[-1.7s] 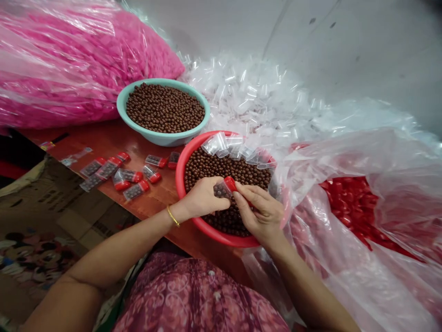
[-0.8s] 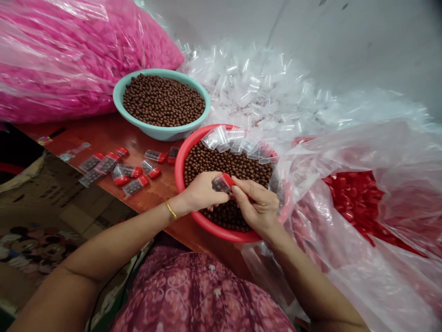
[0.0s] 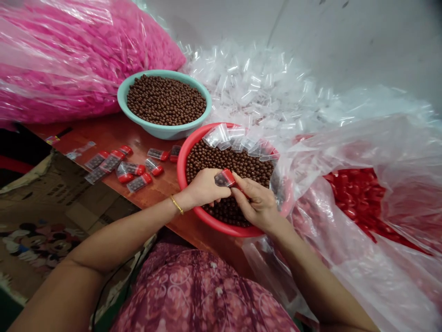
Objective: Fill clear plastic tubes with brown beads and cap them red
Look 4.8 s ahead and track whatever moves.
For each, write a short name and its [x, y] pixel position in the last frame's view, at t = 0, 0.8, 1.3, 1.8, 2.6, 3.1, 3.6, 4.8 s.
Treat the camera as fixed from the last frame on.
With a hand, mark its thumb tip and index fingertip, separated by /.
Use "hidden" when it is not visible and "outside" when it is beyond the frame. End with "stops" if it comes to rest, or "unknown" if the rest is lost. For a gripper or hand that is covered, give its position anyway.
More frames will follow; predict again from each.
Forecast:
clear plastic tube: [221, 180] [228, 197] hidden hidden hidden hidden hidden [147, 170]
red cap: [229, 177] [238, 197] hidden hidden hidden hidden hidden [158, 172]
clear plastic tube: hidden hidden hidden hidden [221, 168] [239, 165] [250, 170] [236, 182]
red cap: hidden hidden hidden hidden hidden hidden [393, 214] [266, 166]
left hand: [226, 193]/[225, 190] [228, 205]/[227, 201] unknown
right hand: [234, 192]/[225, 173] [235, 168]/[220, 151] [336, 188]/[335, 194] [337, 204]/[338, 204] [343, 206]/[351, 209] [342, 205]/[349, 207] [373, 208]/[380, 206] [261, 169]/[254, 168]

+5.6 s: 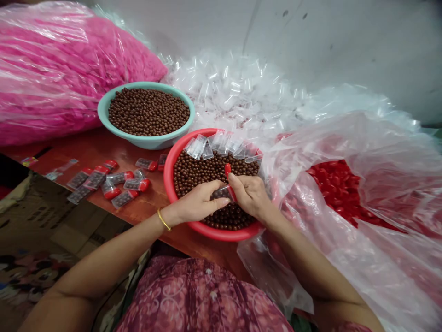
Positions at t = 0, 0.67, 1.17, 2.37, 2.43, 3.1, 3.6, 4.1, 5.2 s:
clear plastic tube: [222, 194] [225, 195] [217, 184] [161, 188] stops
red cap: [231, 184] [236, 193] [228, 181] hidden hidden hidden hidden hidden hidden
clear plastic tube: hidden hidden hidden [198, 147] [198, 147] [204, 161] [246, 176] [211, 184] [235, 175]
left hand: [229, 200]/[229, 197] [236, 203]/[235, 198] [227, 186]/[229, 179] [183, 155]/[188, 147] [188, 151]/[195, 145] [202, 162]/[206, 157] [243, 182]/[240, 178] [210, 183]/[199, 185] [237, 184]/[235, 173]
right hand: [228, 176]/[241, 196] [242, 169]/[222, 162] [211, 197]/[233, 185] [324, 195]/[322, 197] [323, 198]/[320, 199] [323, 198]/[326, 201] [272, 180]/[262, 171] [255, 152]/[256, 141] [375, 189]/[374, 194]

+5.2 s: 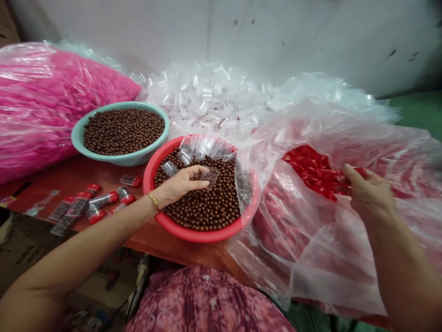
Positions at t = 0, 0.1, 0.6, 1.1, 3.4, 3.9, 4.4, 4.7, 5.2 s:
clear plastic tube: [209, 177] [207, 177] [207, 178] [208, 183] hidden hidden hidden hidden [132, 196]
red cap: [359, 172] [346, 170] [243, 173] [215, 175] hidden hidden hidden hidden hidden
clear plastic tube: hidden hidden hidden [190, 184] [190, 184] [190, 184] [202, 186] [204, 185] [210, 180]
red cap: hidden hidden hidden hidden hidden [312, 174] [324, 171] [319, 170] [271, 164]
left hand: [211, 185]/[211, 175] [210, 182]/[210, 176] [213, 188]/[214, 179] [214, 190]/[213, 188] [171, 176]/[172, 177] [194, 174]/[207, 173] [195, 185]/[194, 189] [208, 182]/[209, 184] [216, 189]/[218, 182]
right hand: [341, 166]/[341, 171] [343, 159]/[341, 166] [233, 180]/[235, 175] [218, 180]/[209, 171] [304, 172]/[304, 176] [307, 175]/[307, 180] [318, 173]/[314, 177] [310, 170]/[311, 173] [265, 182]/[265, 179]

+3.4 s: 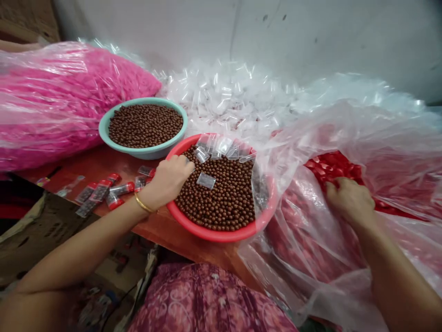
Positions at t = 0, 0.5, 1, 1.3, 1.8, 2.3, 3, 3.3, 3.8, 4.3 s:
clear plastic tube: [206, 181] [206, 181] [217, 184] [220, 183] [229, 179] [226, 185] [225, 186] [226, 192] [225, 180] [222, 180]
red cap: hidden [342, 182] [361, 180] [358, 177] [300, 168] [254, 168] [244, 170] [239, 183] [239, 172] [229, 174]
left hand: [187, 171]/[188, 173] [210, 171]/[222, 172] [209, 183]/[208, 187] [223, 181]/[223, 183] [233, 188]/[235, 181] [228, 196]/[226, 192] [223, 196]/[226, 191] [221, 202]/[223, 201] [227, 192]/[230, 184] [229, 191]/[230, 183]
right hand: [328, 180]/[327, 185] [332, 184]/[331, 189] [346, 183]/[341, 186] [338, 178]/[339, 182] [287, 186]/[287, 183] [238, 177]/[243, 176] [232, 177]/[229, 170] [229, 189]/[227, 188] [238, 180]/[239, 192] [236, 185]/[227, 165]

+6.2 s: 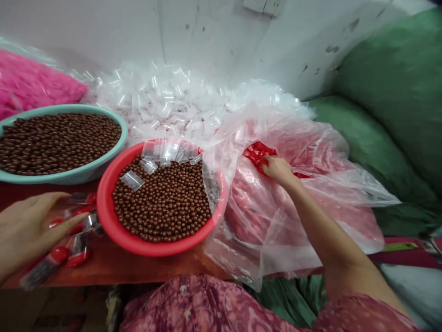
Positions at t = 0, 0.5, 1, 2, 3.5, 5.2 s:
clear plastic tube: [132, 181] [135, 181] [147, 182] [176, 186] [177, 192] hidden
red cap: hidden hidden [268, 171] [208, 170] [192, 184] hidden

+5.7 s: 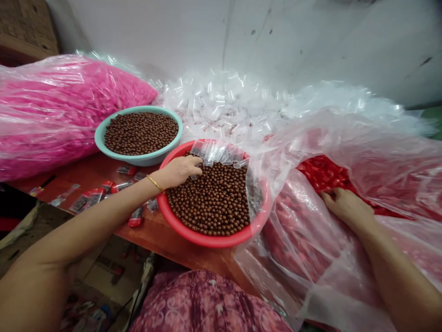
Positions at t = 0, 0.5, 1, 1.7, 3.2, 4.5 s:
clear plastic tube: [196, 162] [204, 179] [201, 178] [219, 174] [220, 177] [222, 196]
red cap: hidden hidden hidden hidden [233, 169] [229, 196]
left hand: [191, 170]/[198, 175] [208, 185]/[197, 177] [201, 180]/[198, 180] [222, 184]/[223, 176] [226, 187]/[226, 180] [223, 204]/[222, 198]

